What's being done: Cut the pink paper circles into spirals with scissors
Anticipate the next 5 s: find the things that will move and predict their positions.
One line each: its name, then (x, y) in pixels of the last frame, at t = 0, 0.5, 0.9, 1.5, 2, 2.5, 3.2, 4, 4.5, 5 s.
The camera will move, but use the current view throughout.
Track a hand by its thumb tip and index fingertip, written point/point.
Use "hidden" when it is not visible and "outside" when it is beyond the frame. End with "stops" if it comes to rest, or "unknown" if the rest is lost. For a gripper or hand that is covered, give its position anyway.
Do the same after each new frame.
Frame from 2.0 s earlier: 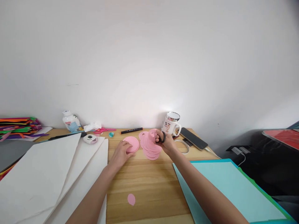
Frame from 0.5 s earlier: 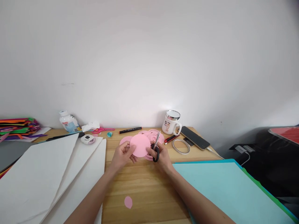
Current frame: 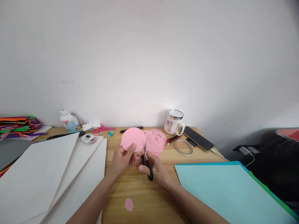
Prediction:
left hand: (136, 145)/(136, 159) (140, 149)/(136, 164) (140, 150)/(136, 163) (142, 151)/(136, 163) (140, 150)/(135, 166) (142, 152)/(137, 164) (142, 151)/(136, 163) (142, 152)/(135, 164) (141, 152)/(135, 162) (142, 151)/(137, 160)
right hand: (139, 170)/(140, 158) (141, 171)/(141, 160) (141, 167)/(141, 162) (140, 167)/(143, 162) (141, 165)/(143, 161) (140, 167)/(143, 162) (142, 164)/(144, 161) (140, 166)/(143, 161) stops

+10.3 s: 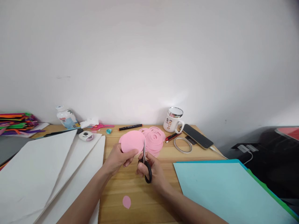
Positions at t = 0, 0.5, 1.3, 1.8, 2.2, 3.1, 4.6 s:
black-handled scissors: (146, 162) (146, 162) (145, 161) (146, 161) (146, 160) (147, 158) (150, 155)
pink paper circle: (133, 142) (133, 140) (133, 142) (133, 142) (134, 139) (134, 140) (141, 139)
left hand: (138, 150)/(132, 158) (138, 148)/(133, 158) (138, 150)/(133, 158) (138, 149)/(130, 159) (137, 146)/(130, 157) (138, 147)/(130, 154) (129, 145)/(132, 143)
right hand: (138, 164)/(140, 161) (137, 164)/(140, 161) (137, 162)/(139, 159) (137, 161)/(140, 160) (138, 161)/(140, 161) (139, 159)/(141, 158) (141, 154)/(143, 155)

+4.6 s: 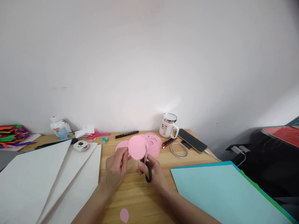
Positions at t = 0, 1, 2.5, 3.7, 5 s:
black-handled scissors: (147, 163) (149, 163) (143, 169) stops
pink paper circle: (137, 147) (138, 146) (130, 153) stops
left hand: (125, 154)/(129, 152) (162, 183)/(167, 178) (136, 159)/(136, 158) (131, 156)/(133, 157) (133, 157)/(135, 159)
right hand: (138, 162)/(141, 163) (140, 162)/(143, 163) (133, 171)/(139, 169) (133, 172)/(137, 169) (131, 175)/(137, 168)

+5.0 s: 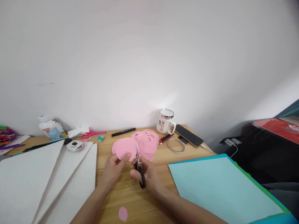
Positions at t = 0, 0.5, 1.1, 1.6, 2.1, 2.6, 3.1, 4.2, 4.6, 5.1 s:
left hand: (131, 155)/(132, 157) (130, 155)/(131, 157) (129, 153)/(125, 164) (132, 157)/(126, 166) (131, 155)/(124, 167) (133, 157)/(127, 168) (131, 155)/(125, 166) (131, 154)/(125, 165) (132, 156)/(127, 165) (131, 155)/(124, 165)

